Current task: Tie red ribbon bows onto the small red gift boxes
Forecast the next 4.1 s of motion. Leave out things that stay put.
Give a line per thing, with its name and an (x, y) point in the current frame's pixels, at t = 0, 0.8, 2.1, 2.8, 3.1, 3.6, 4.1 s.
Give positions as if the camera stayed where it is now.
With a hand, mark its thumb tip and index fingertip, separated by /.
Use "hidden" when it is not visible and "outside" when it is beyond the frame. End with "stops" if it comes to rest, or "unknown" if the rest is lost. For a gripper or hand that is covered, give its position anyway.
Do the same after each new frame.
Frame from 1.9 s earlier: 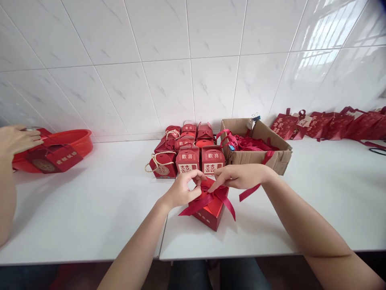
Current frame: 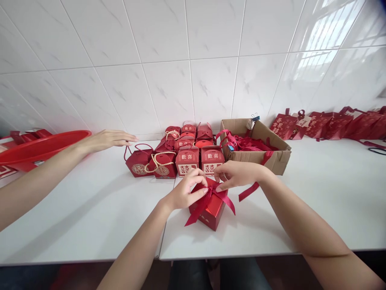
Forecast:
left hand: (207, 188)/(204, 192) (210, 188)/(202, 192) (206, 184)/(195, 187) (208, 188)/(194, 187) (210, 184)/(197, 185) (211, 186)/(201, 190) (211, 189)/(199, 191)
right hand: (217, 191)/(223, 184) (214, 189)/(227, 183) (208, 193)/(222, 185) (213, 188)/(222, 184) (216, 193)/(220, 187) (212, 190)/(220, 187) (214, 183)/(227, 183)

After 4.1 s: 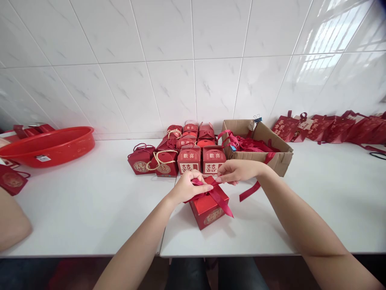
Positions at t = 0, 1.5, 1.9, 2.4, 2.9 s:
left hand: (213, 188)/(201, 190) (207, 176)/(202, 182) (206, 174)/(203, 181) (197, 164)/(196, 181) (204, 172)/(203, 172)
right hand: (216, 182)/(230, 182) (204, 190)/(212, 191) (205, 191)/(214, 193) (226, 188)/(224, 186) (218, 179)/(221, 183)

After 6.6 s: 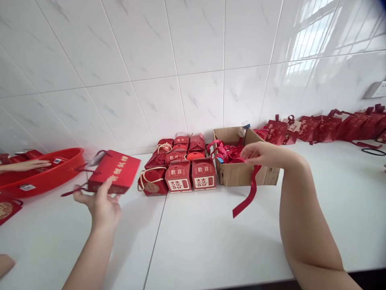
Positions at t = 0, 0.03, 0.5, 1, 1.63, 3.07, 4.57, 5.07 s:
red gift box with cord handle: (115, 172) (122, 174) (187, 202) (191, 202) (193, 206) (190, 203) (199, 202) (200, 204)
red satin ribbon: (253, 187) (254, 187) (254, 188) (255, 188) (254, 189) hidden (218, 193) (225, 196)
left hand: (117, 179)/(87, 179) (120, 181)/(94, 178) (184, 234)/(168, 215) (191, 201)/(185, 190) (188, 218)/(200, 222) unknown
right hand: (246, 158)/(243, 156) (249, 162)/(246, 161) (249, 161)/(254, 158) (254, 162)/(253, 159) (262, 169)/(248, 164) (236, 159)/(222, 140) (201, 182)/(212, 183) (208, 185)/(221, 181)

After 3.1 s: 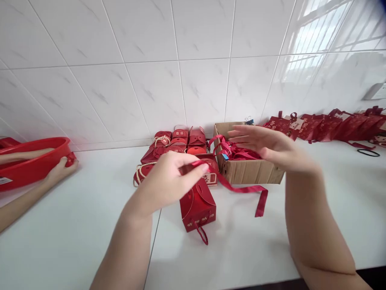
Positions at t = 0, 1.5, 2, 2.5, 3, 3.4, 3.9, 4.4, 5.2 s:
red gift box with cord handle: (197, 205) (204, 202) (204, 204) stops
red satin ribbon: hidden (224, 193) (232, 196) (231, 197) (231, 198) (230, 198) (229, 197) (226, 206) (218, 184)
right hand: (253, 157)/(234, 134) (206, 180)/(218, 181) (214, 183)/(228, 180) (214, 182)/(229, 179) (214, 182)/(229, 179) (215, 182)/(228, 179) (212, 182)/(226, 181) (208, 184)/(221, 187) (231, 146)/(231, 156)

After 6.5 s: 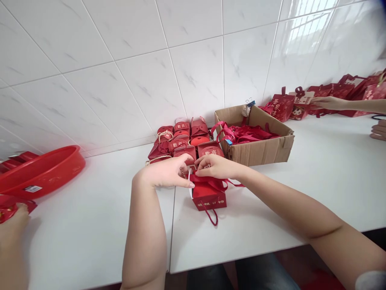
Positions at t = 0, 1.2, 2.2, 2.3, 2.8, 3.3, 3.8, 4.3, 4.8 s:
red gift box with cord handle: (209, 190) (209, 190) (209, 190) (209, 190) (209, 190) (209, 190) (212, 190) (211, 198) (208, 203)
red satin ribbon: (220, 184) (196, 174) (190, 175) (190, 175) (193, 175) (192, 176) (196, 176) (197, 182) (194, 186)
left hand: (194, 186)/(195, 166) (148, 131)/(153, 133) (107, 125)/(115, 127) (108, 125)/(116, 127) (124, 132)/(120, 122) (126, 131)/(119, 122) (131, 128)/(120, 120) (122, 126)/(105, 125) (113, 123)/(98, 126)
right hand: (198, 177)/(205, 180) (232, 186)/(227, 176) (240, 161)/(241, 165) (240, 154)/(242, 161) (248, 139)/(247, 143) (251, 128)/(241, 127) (251, 117)/(239, 115) (251, 117)/(302, 42) (255, 110)/(247, 110)

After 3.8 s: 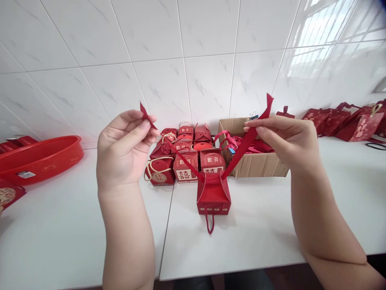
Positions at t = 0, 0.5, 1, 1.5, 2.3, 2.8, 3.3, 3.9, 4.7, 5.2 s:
red gift box with cord handle: (213, 195) (214, 202) (211, 207) (216, 204) (217, 205) (213, 204) stops
red satin ribbon: (203, 178) (205, 183) (203, 187) (206, 186) (208, 185) (222, 184) (234, 178) (219, 156) (211, 154) (210, 152)
left hand: (148, 125)/(142, 116) (142, 122)/(131, 120) (136, 119)/(125, 119) (141, 121)/(128, 121) (158, 120)/(140, 120) (193, 129)/(179, 121) (223, 153)/(207, 141) (222, 162)/(216, 169) (203, 152)/(214, 154) (207, 152)/(211, 152)
right hand: (260, 129)/(249, 126) (261, 129)/(311, 70) (266, 123)/(258, 123) (273, 119)/(262, 118) (263, 120)/(257, 116) (242, 133)/(240, 131) (226, 150)/(221, 159) (225, 142)/(225, 155) (220, 153)/(224, 166) (217, 150)/(215, 160)

